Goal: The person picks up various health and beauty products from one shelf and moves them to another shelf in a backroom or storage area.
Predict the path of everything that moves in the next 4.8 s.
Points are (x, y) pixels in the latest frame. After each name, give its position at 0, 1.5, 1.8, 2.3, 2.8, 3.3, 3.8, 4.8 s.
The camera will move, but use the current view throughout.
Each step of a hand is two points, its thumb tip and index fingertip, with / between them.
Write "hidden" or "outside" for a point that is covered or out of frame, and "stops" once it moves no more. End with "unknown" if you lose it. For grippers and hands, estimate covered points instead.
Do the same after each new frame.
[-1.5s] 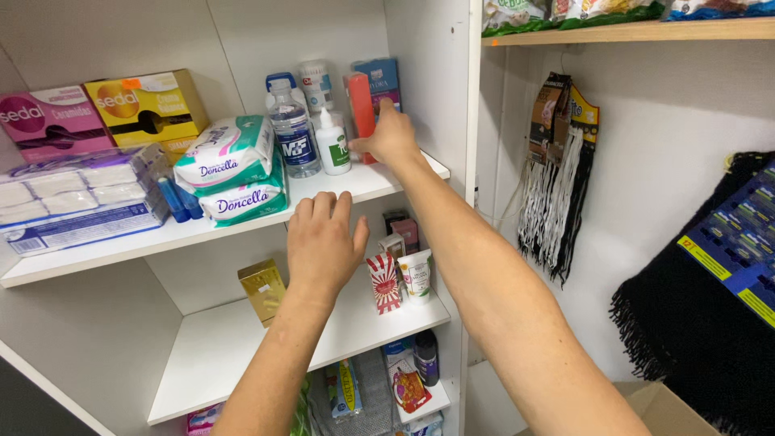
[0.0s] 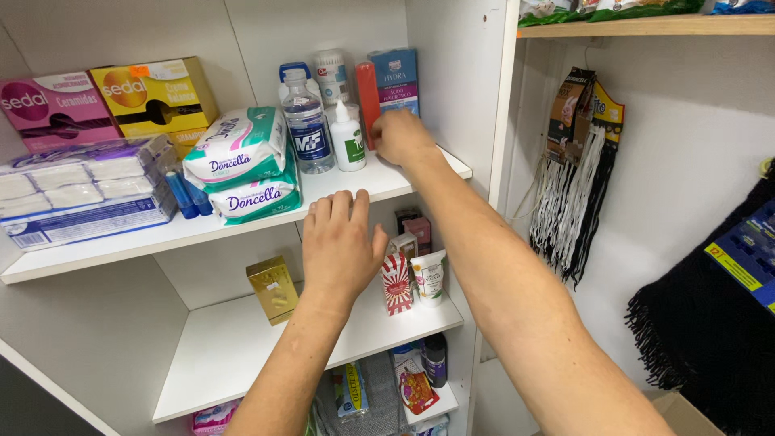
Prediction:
gold box: (274, 289) (274, 289) (274, 289) (277, 309) (274, 329) (284, 341) (347, 264) (404, 104)
left hand: (376, 228)/(362, 196) (269, 333)/(236, 310) (282, 330)/(252, 305) (282, 330)/(266, 311) (275, 342)/(270, 332) (289, 356)/(281, 341) (350, 295)/(327, 264) (397, 145)/(373, 115)
right hand: (378, 140)/(372, 134) (346, 275)/(333, 276) (309, 326)/(308, 296) (297, 322)/(307, 303) (299, 335)/(308, 325) (311, 349)/(324, 330) (356, 315)/(376, 259) (413, 164)/(414, 118)

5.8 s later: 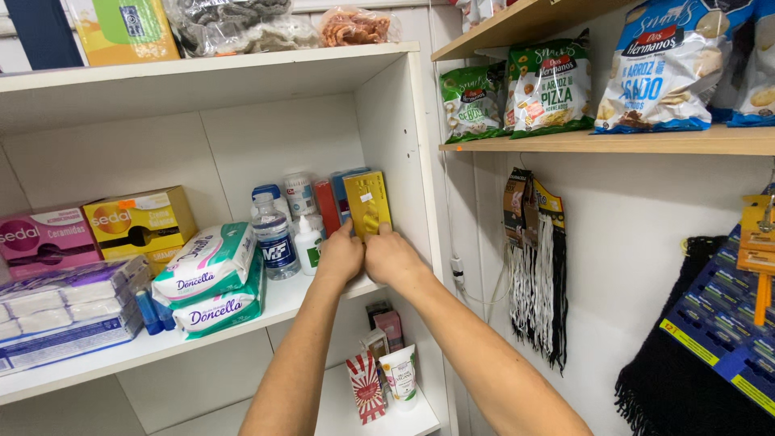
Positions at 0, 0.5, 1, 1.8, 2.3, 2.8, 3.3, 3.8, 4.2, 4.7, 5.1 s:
red and white sunburst box: (366, 389) (366, 389) (366, 389) (368, 384) (370, 384) (364, 412) (366, 429) (369, 400) (383, 286) (356, 226) (338, 214)
left hand: (357, 237)/(354, 219) (360, 227)/(356, 219) (362, 231)/(363, 220) (369, 421)/(341, 392) (370, 407)/(360, 394) outside/(355, 422) outside (360, 435)/(353, 406) (368, 332)/(359, 296) (348, 262)/(337, 238) (338, 280)/(336, 278)
right hand: (370, 252)/(372, 249) (371, 262)/(369, 257) (370, 247)/(366, 239) (395, 413)/(412, 371) (393, 432)/(398, 401) outside/(382, 414) outside/(387, 429) (384, 432)/(394, 399) (388, 336)/(405, 298) (358, 279)/(375, 236) (332, 258)/(356, 245)

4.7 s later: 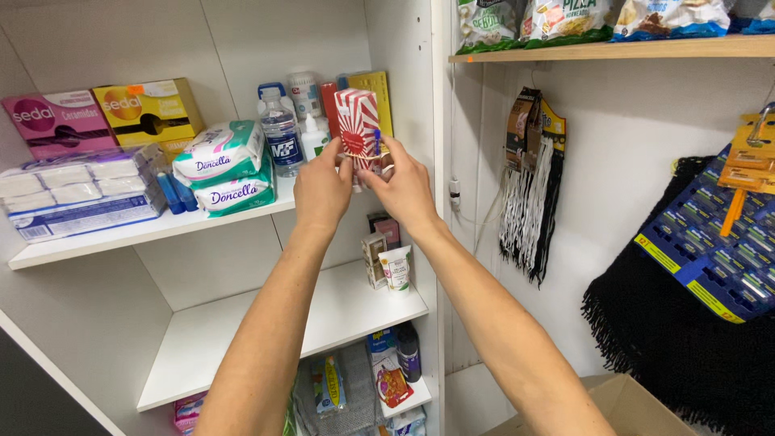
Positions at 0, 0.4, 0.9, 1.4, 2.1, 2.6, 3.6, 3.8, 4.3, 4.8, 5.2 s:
red and white sunburst box: (358, 130) (339, 117) (334, 114) (340, 117) stops
white and gold box with sunglasses print: (374, 260) (374, 260) (374, 260) (374, 260) (374, 260) (374, 260) (353, 293) (358, 304) (371, 352) (379, 348) (383, 302)
left hand: (351, 161)/(341, 138) (341, 180)/(339, 179) (348, 180)/(343, 187) (357, 174)/(339, 172) (373, 184)/(336, 169) (369, 280)/(347, 255) (353, 310)/(347, 294) (357, 321)/(353, 305) (366, 366)/(366, 348) (372, 361)/(372, 344) (371, 318)/(371, 294)
right hand: (360, 175)/(378, 135) (336, 158)/(359, 148) (329, 153)/(353, 144) (345, 145)/(355, 141) (347, 134)/(354, 130) (384, 297)/(385, 286) (376, 320)/(383, 294) (367, 323)/(379, 296) (384, 355)/(387, 339) (391, 352)/(394, 334) (399, 308)/(400, 285)

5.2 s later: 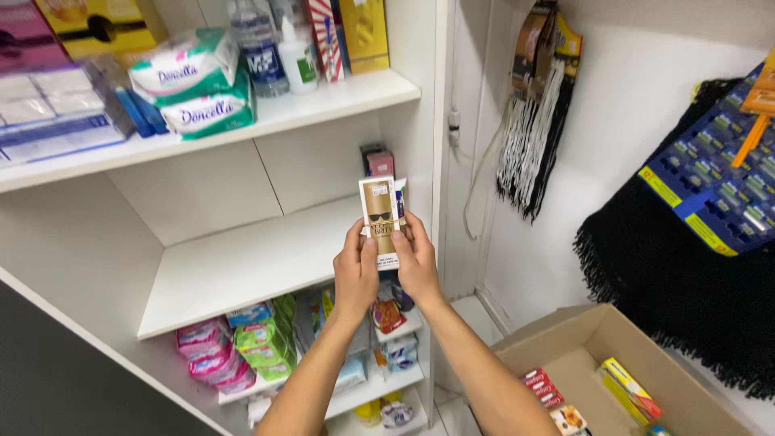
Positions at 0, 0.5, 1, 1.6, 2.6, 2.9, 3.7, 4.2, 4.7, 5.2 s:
white and gold box with sunglasses print: (380, 222) (378, 73) (365, 35) (370, 27) (371, 23) (378, 29) stops
white cream tube: (392, 202) (392, 202) (392, 202) (392, 202) (392, 202) (392, 202) (343, 200) (311, 202) stops
pink box with navy band: (380, 165) (380, 165) (380, 165) (380, 165) (380, 165) (380, 165) (380, 165) (380, 165) (381, 177) (380, 193)
left hand: (368, 240)/(368, 219) (364, 107)/(351, 77) (362, 68)/(347, 44) (367, 64)/(355, 55) (367, 67)/(356, 68) (388, 71)/(382, 47) (362, 219)/(341, 215) (354, 222)/(334, 196) (384, 199)/(357, 185) (383, 202)/(377, 202)
right hand: (396, 231)/(396, 210) (391, 96)/(400, 60) (387, 62)/(402, 22) (413, 88)/(404, 61) (413, 94)/(406, 69) (415, 94)/(408, 70) (419, 105)/(409, 84) (397, 132)/(390, 130) (391, 178)/(406, 184) (391, 176)/(407, 181)

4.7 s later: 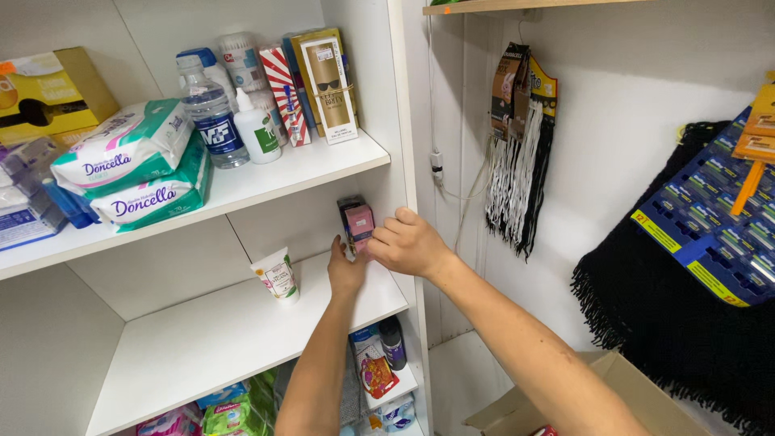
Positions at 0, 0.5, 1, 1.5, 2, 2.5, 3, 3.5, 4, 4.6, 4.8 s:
pink box with navy band: (361, 228) (360, 247) (361, 309) (379, 363) (378, 315) (348, 117) (339, 97) (340, 94) stops
left hand: (365, 250)/(337, 236) (364, 255)/(358, 254) (365, 307)/(368, 303) (384, 363)/(390, 361) (386, 316)/(381, 306) (350, 137)/(337, 125) (343, 130)/(322, 109) (344, 129)/(329, 113) (335, 140)/(320, 107) (360, 236)/(338, 227) (363, 231)/(338, 223)
right hand: (365, 241)/(382, 246) (365, 239)/(383, 243) (379, 304)/(386, 271) (394, 357)/(389, 346) (399, 311)/(392, 280) (370, 156)/(379, 106) (342, 174)/(345, 140) (346, 186)/(353, 138) (354, 195)/(355, 143) (373, 207)/(362, 158) (376, 209)/(362, 160)

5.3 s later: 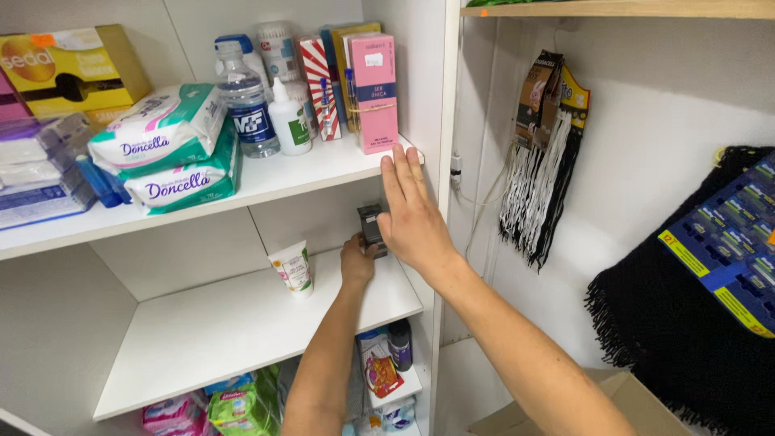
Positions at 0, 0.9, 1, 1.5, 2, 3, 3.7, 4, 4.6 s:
white cream tube: (293, 269) (293, 269) (293, 269) (293, 269) (293, 269) (293, 269) (293, 269) (297, 267) (305, 297)
black box: (372, 230) (370, 290) (371, 299) (372, 349) (371, 322) (328, 116) (325, 100) (328, 99) (329, 125)
left hand: (375, 244)/(360, 234) (375, 298)/(361, 283) (375, 305)/(361, 291) (381, 357)/(373, 343) (373, 331)/(363, 307) (299, 298)/(258, 279) (310, 293)/(278, 272) (306, 288)/(290, 273) (311, 319)/(299, 301)
right hand: (394, 211)/(386, 159) (371, 307)/(383, 274) (377, 311)/(385, 284) (388, 355)/(389, 336) (387, 335)/(392, 299) (334, 164)/(363, 105) (326, 153)/(361, 136) (327, 153)/(361, 139) (361, 210)/(378, 207)

